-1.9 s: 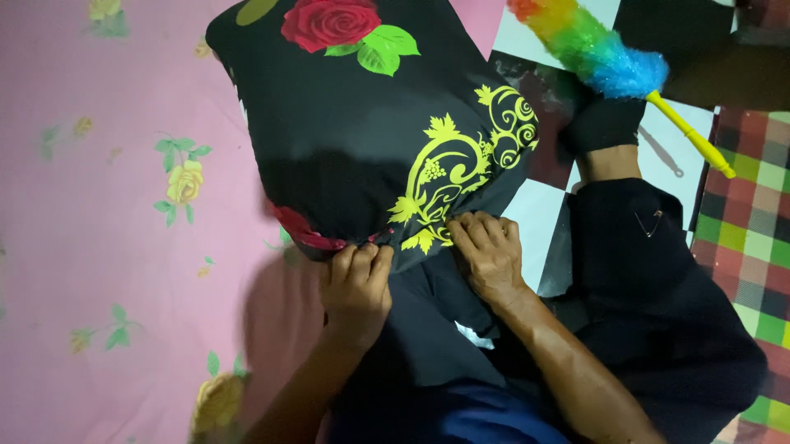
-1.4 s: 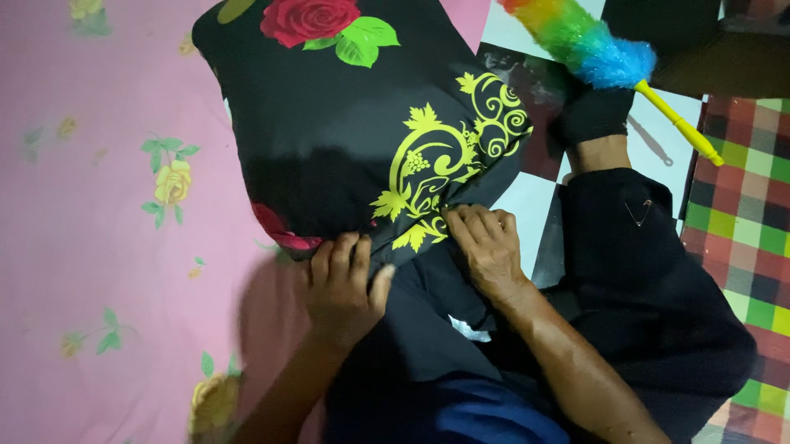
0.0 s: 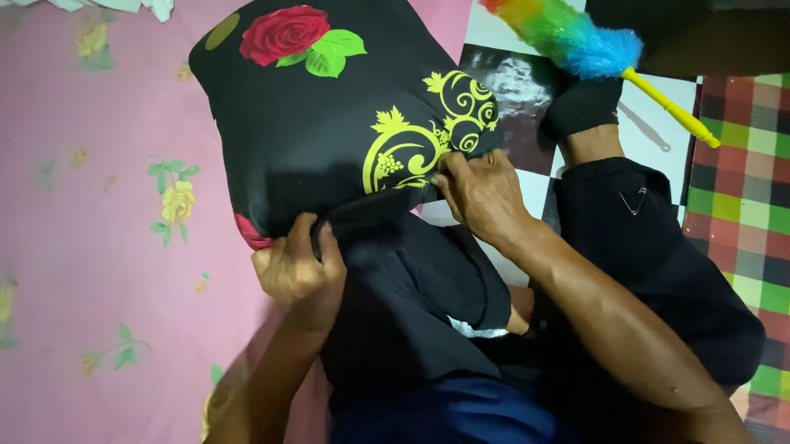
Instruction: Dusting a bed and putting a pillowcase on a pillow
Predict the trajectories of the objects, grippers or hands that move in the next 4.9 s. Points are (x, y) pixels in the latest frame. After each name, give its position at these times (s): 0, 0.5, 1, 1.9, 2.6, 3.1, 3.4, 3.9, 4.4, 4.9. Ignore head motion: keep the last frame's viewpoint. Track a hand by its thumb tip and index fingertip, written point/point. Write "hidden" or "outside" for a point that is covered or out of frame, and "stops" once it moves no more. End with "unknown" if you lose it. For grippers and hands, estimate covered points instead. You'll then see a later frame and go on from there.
left hand: (324, 219)/(312, 214) (327, 215)/(320, 220) (316, 212)/(305, 204) (360, 203)/(338, 181) (342, 193)/(340, 183) (340, 177)/(345, 188) (343, 180)/(342, 190) (351, 189)/(344, 186) (388, 185)/(369, 177) (366, 178)/(366, 181)
right hand: (438, 176)/(445, 166) (442, 158)/(445, 156) (423, 143)/(426, 132) (433, 142)/(432, 140) (465, 157)/(470, 134) (470, 195)/(484, 164) (445, 157)/(440, 140) (443, 147)/(437, 145) (444, 147)/(440, 145) (447, 165)/(452, 151)

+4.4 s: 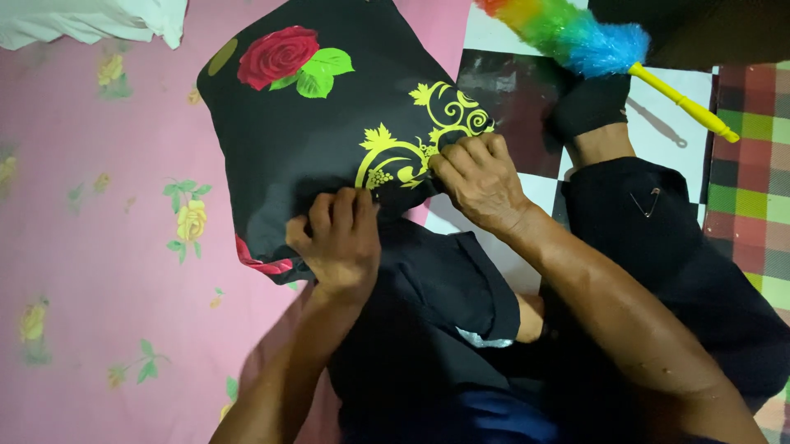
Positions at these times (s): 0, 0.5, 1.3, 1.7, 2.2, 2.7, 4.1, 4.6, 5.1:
left hand: (379, 203)/(362, 195) (360, 196)/(362, 198) (357, 198)/(365, 200) (404, 253)/(390, 240) (408, 267)/(396, 256) (370, 278)/(341, 266) (365, 274)/(363, 259) (361, 279)/(349, 260) (349, 261)/(321, 258)
right hand: (437, 161)/(435, 159) (441, 179)/(445, 165) (470, 194)/(471, 181) (483, 207)/(490, 203) (476, 222)/(486, 214) (474, 215)/(467, 206) (441, 236)/(429, 223) (421, 232)/(406, 227) (419, 233)/(411, 232)

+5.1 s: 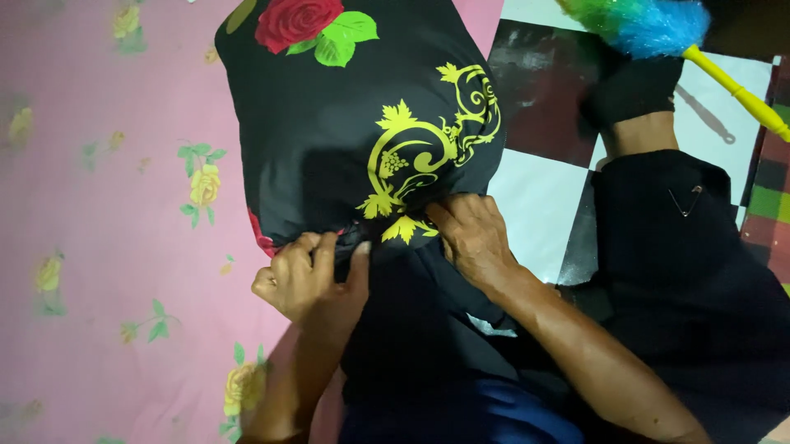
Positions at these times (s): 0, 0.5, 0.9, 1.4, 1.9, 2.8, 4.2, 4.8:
left hand: (364, 243)/(334, 238) (364, 238)/(361, 239) (392, 221)/(386, 224) (388, 221)/(383, 227) (385, 218)/(384, 220) (409, 257)/(384, 223) (396, 219)/(387, 218) (393, 208)/(386, 213)
right hand: (438, 217)/(429, 216) (434, 224)/(430, 218) (435, 230)/(425, 220) (433, 226)/(416, 216) (421, 223)/(409, 212) (408, 257)/(409, 236) (426, 201)/(431, 204) (433, 229)/(451, 206)

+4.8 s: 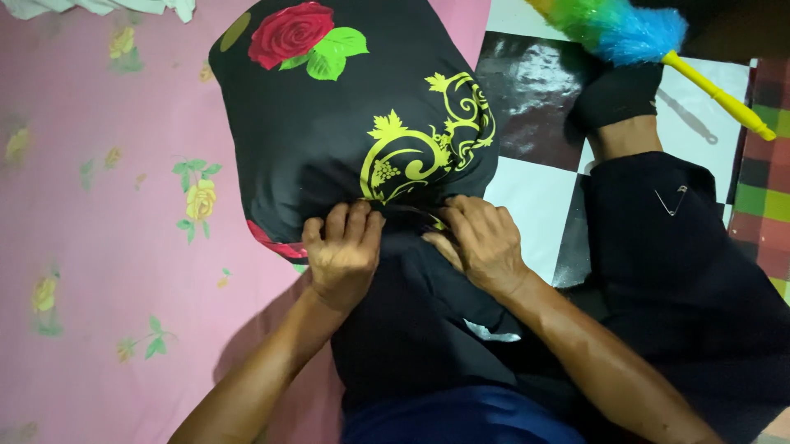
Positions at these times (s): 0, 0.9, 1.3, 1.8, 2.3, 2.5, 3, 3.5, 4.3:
pillow in a black floral pillowcase: (351, 126) (349, 130) (355, 134) (359, 147) (353, 155) stops
left hand: (384, 211)/(377, 216) (373, 275)/(369, 267) (339, 285)/(353, 273) (287, 324)/(300, 313) (419, 305)/(400, 278) (419, 260)/(418, 238) (386, 258)/(404, 255) (417, 254)/(428, 227) (470, 252)/(475, 231)
right hand: (424, 231)/(440, 208) (434, 252)/(441, 233) (519, 224)/(501, 203) (580, 221)/(573, 190) (478, 240)/(452, 228) (463, 238)/(449, 222) (510, 220)/(503, 211) (536, 216)/(527, 211) (552, 253)/(572, 211)

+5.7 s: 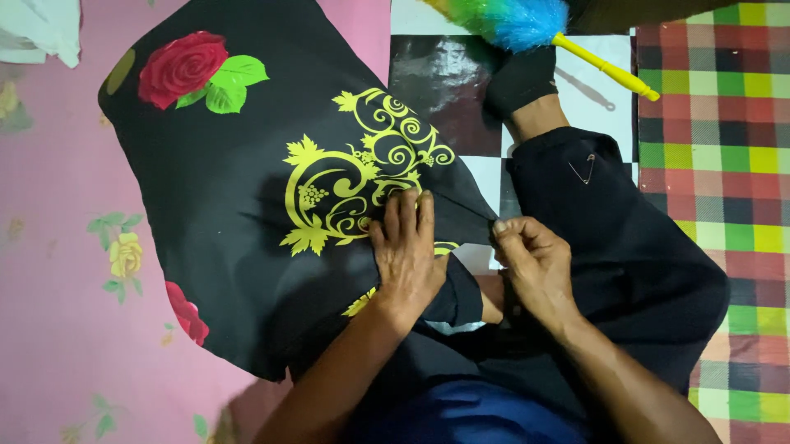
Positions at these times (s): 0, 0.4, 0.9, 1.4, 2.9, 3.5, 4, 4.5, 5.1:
pillow in a black floral pillowcase: (274, 185) (272, 186) (267, 186) (266, 183) (277, 181) (277, 184) (288, 165) (302, 157) (296, 158)
left hand: (441, 249)/(426, 191) (448, 267)/(429, 222) (431, 280)/(422, 258) (439, 281)/(418, 254) (265, 348)/(264, 341) (289, 366)/(303, 375) (356, 318)/(350, 357) (344, 363)/(337, 364) (335, 332)/(348, 323)
right hand: (499, 227)/(496, 236) (475, 237)/(476, 243) (384, 243)/(385, 232) (391, 226)/(423, 185) (395, 232)/(402, 230) (401, 213)/(410, 218) (443, 140)/(453, 139) (453, 165)/(456, 160) (453, 169)/(462, 165)

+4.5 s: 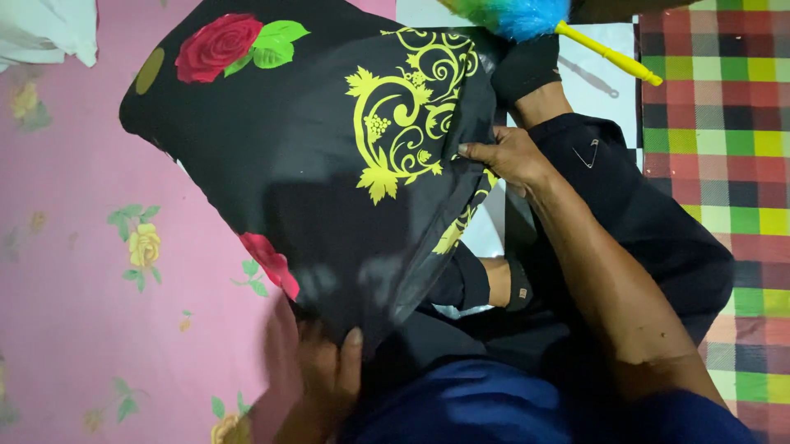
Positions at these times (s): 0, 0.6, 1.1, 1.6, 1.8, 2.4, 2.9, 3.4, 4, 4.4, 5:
pillow in a black floral pillowcase: (315, 138) (308, 139) (309, 129) (309, 124) stops
left hand: (356, 335)/(349, 336) (348, 302)/(360, 293) (389, 206)/(378, 206) (413, 195)/(418, 165) (411, 217)/(421, 216) (374, 216)/(381, 215) (380, 217)/(390, 199) (384, 222)/(408, 215) (407, 261)/(393, 227) (397, 254)/(396, 241) (371, 257)/(376, 244)
right hand: (460, 147)/(463, 143) (460, 151)/(469, 148) (454, 157)/(466, 158) (467, 161)/(473, 172) (467, 158)/(470, 172) (471, 175)/(483, 146) (423, 201)/(412, 211) (405, 235)/(397, 232) (443, 212)/(437, 216) (478, 147)/(479, 154) (472, 159)/(486, 114)

